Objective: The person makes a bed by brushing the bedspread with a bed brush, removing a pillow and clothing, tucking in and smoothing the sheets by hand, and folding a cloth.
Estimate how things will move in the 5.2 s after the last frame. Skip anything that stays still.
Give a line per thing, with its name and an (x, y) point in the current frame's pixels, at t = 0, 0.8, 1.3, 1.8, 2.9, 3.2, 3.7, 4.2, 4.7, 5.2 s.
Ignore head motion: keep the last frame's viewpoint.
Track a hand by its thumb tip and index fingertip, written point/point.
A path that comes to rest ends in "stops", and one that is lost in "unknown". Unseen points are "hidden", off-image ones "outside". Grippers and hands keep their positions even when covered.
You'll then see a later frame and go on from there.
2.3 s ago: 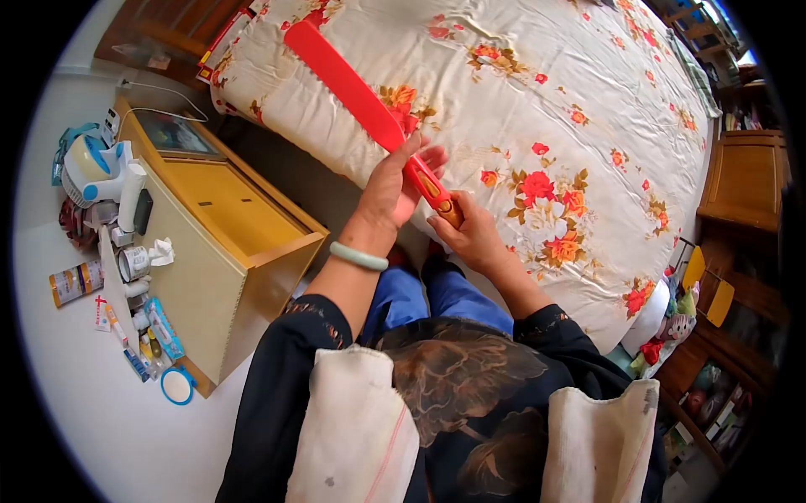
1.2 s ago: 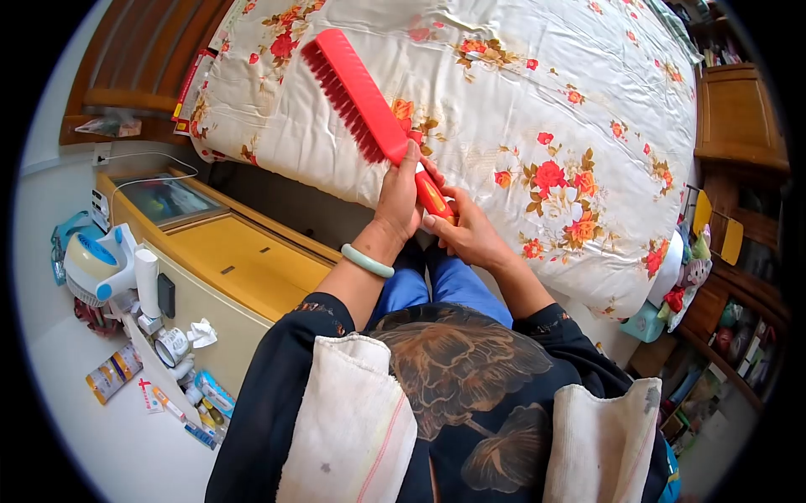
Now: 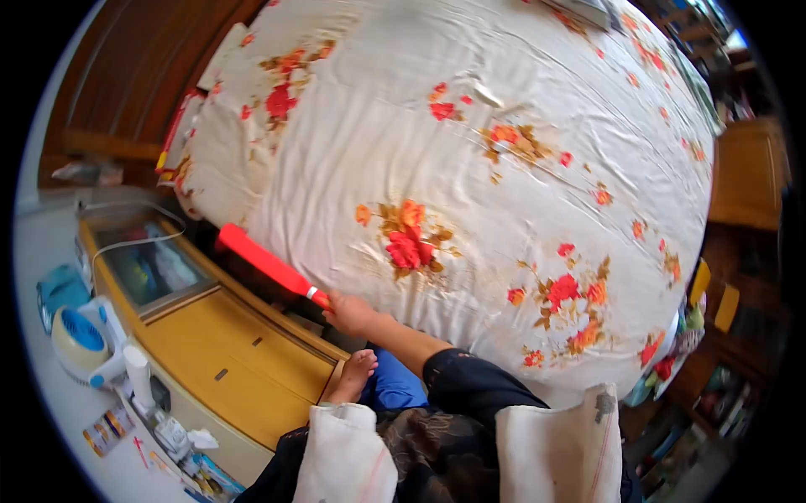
red bed brush: (280, 270) (249, 154) (335, 28) (230, 107) (239, 72) (185, 219) (202, 242) (188, 204) (281, 44) outside
left hand: (374, 353)/(374, 351) (272, 240)/(241, 236) (256, 216)/(221, 216) (262, 214)/(227, 215) (257, 214)/(224, 216) (256, 210)/(236, 220) (258, 217)/(233, 217) (258, 217)/(221, 216) (231, 189)/(202, 187) (227, 170)/(203, 173)
right hand: (327, 314)/(335, 302) (276, 202)/(286, 199) (349, 68)/(357, 71) (260, 129)/(268, 124) (262, 112)/(271, 108) (212, 231)/(214, 216) (226, 229)/(226, 220) (215, 201)/(216, 195) (310, 79)/(317, 78) (353, 10)/(362, 14)

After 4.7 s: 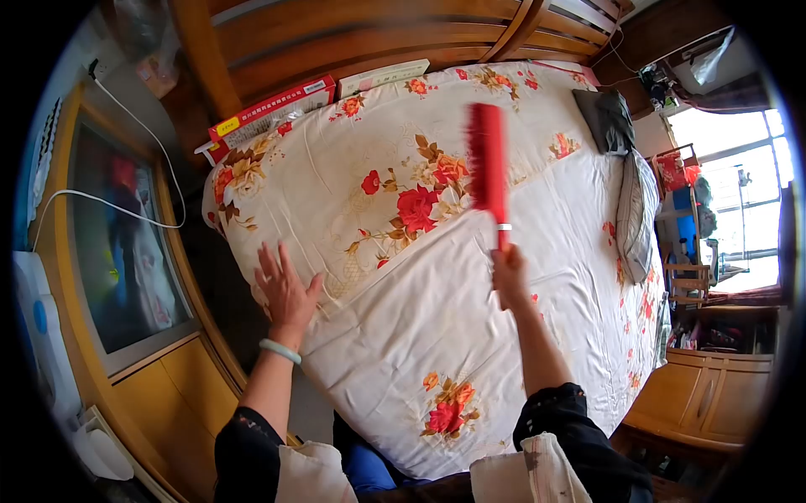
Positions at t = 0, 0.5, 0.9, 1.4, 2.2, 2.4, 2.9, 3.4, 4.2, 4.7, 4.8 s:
red bed brush: (492, 179) (539, 156) (451, 129) (454, 135) (338, 175) (244, 279) (567, 280) (309, 294) (239, 287) (313, 317) (285, 381)
left hand: (316, 276)/(279, 242) (304, 226)/(273, 202) (306, 227)/(275, 202) unknown
right hand: (493, 251)/(497, 253) (527, 175)/(529, 186) (483, 176)/(489, 178) (455, 184)/(463, 186) (356, 241)/(361, 230) (302, 322)/(304, 307) (549, 311)/(549, 317) (366, 378)/(367, 360) (308, 345)/(306, 322) (363, 382)/(365, 368) (348, 426)/(348, 410)

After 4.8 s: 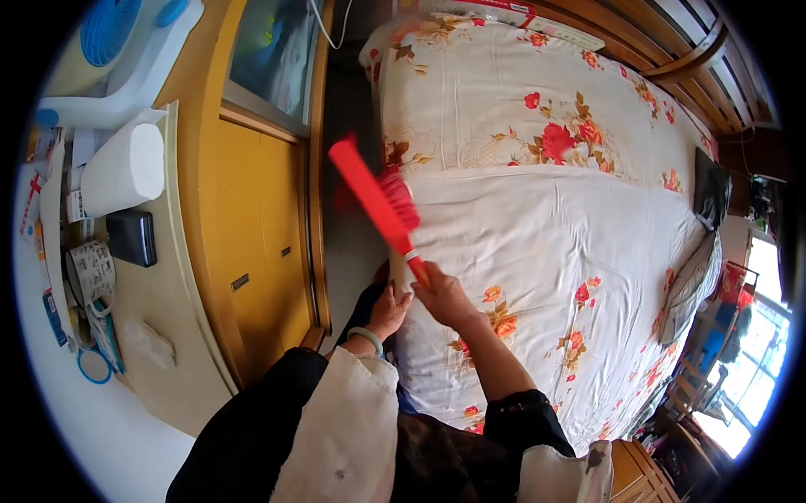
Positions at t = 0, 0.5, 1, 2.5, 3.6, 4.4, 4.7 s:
red bed brush: (382, 211) (438, 38) (367, 228) (539, 85) (543, 87) (532, 83) (535, 122)
left hand: (410, 296)/(397, 280) (404, 299)/(390, 282) (402, 304)/(395, 297) (364, 37)/(366, 39) (363, 38)/(356, 40) (422, 78)/(406, 55) (422, 200)/(386, 171)
right hand: (417, 285)/(423, 270) (431, 122)/(448, 102) (369, 257)/(367, 262) (492, 140)/(497, 140) (490, 136)/(495, 135) (496, 135)/(501, 138) (496, 174)/(501, 177)

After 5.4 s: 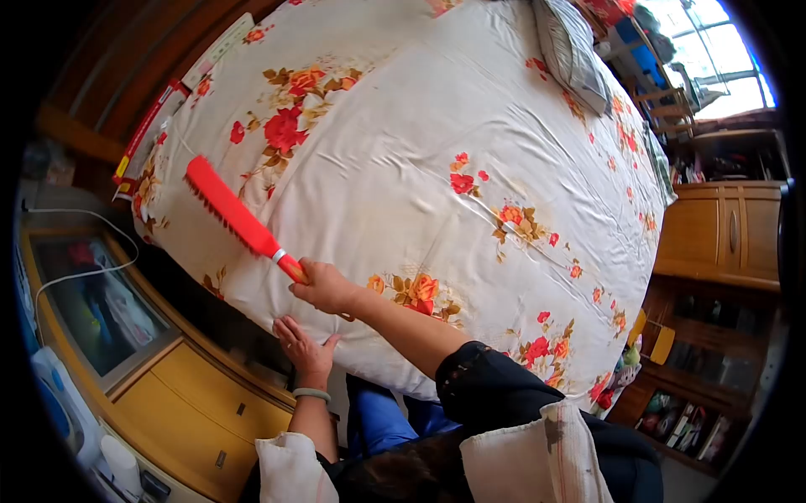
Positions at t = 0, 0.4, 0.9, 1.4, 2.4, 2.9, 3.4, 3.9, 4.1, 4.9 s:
red bed brush: (246, 224) (563, 281) (475, 273) (587, 366) (596, 354) (527, 351) (570, 435) (497, 425) (517, 416) (562, 457)
left hand: (334, 337)/(284, 317) (329, 336)/(282, 314) (364, 349)/(339, 304) (355, 345)/(329, 300) (359, 348)/(331, 301) (450, 388)/(461, 352) (427, 393)/(432, 352) (473, 341)/(467, 322) (477, 364)/(486, 351) (523, 408)/(541, 391)
right hand: (294, 288)/(304, 278) (539, 319)/(536, 322) (471, 344)/(470, 332) (568, 381)/(561, 384) (574, 376)/(573, 379) (510, 405)/(509, 395) (546, 452)/(539, 456) (475, 461)/(475, 456) (493, 454)/(492, 452) (554, 458)/(550, 454)

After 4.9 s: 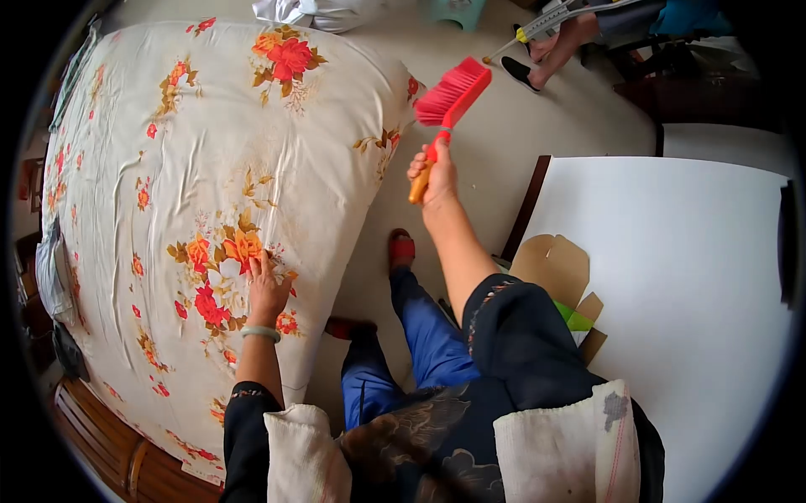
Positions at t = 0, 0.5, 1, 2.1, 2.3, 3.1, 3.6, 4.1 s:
red bed brush: (450, 107) (408, 232) (442, 170) outside outside (189, 55) (125, 35) (103, 54)
left hand: (289, 279)/(260, 250) (290, 272)/(264, 249) (290, 277)/(263, 251) (354, 42)/(296, 67) unknown
right hand: (443, 137)/(428, 149) (402, 254)/(400, 267) (438, 190)/(440, 200) (491, 9)/(500, 14) outside (218, 6)/(222, 6) outside (126, 18)/(132, 17)

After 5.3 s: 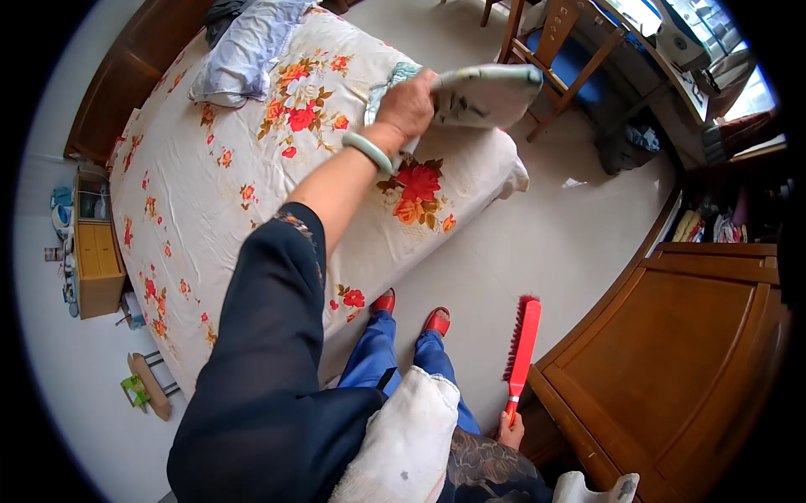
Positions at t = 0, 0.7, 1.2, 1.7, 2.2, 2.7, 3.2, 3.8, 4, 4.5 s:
red bed brush: (523, 355) (293, 330) (479, 152) (339, 261) (578, 224) (282, 256) (284, 198) (530, 101) (530, 95) (540, 21)
green and white floral cloth: (453, 101) (168, 373) (229, 361) (226, 340) (270, 313) (239, 311) (254, 306) (264, 305) stops
left hand: (423, 90)/(430, 82) (95, 387)/(97, 386) (189, 345)/(187, 345) (169, 310)/(169, 308) (239, 283)/(234, 282) (289, 296)/(280, 295) (288, 327)/(292, 324) (438, 233)/(417, 231) (460, 197)/(435, 197) (499, 153)/(476, 158)
right hand: (504, 411)/(504, 415) (339, 360)/(351, 351) (489, 208)/(500, 215) (380, 319)/(392, 316) (565, 250)/(562, 262) (327, 299)/(337, 291) (322, 224)/(335, 221) (569, 149)/(574, 152) (574, 141)/(582, 145) (608, 69)/(606, 72)

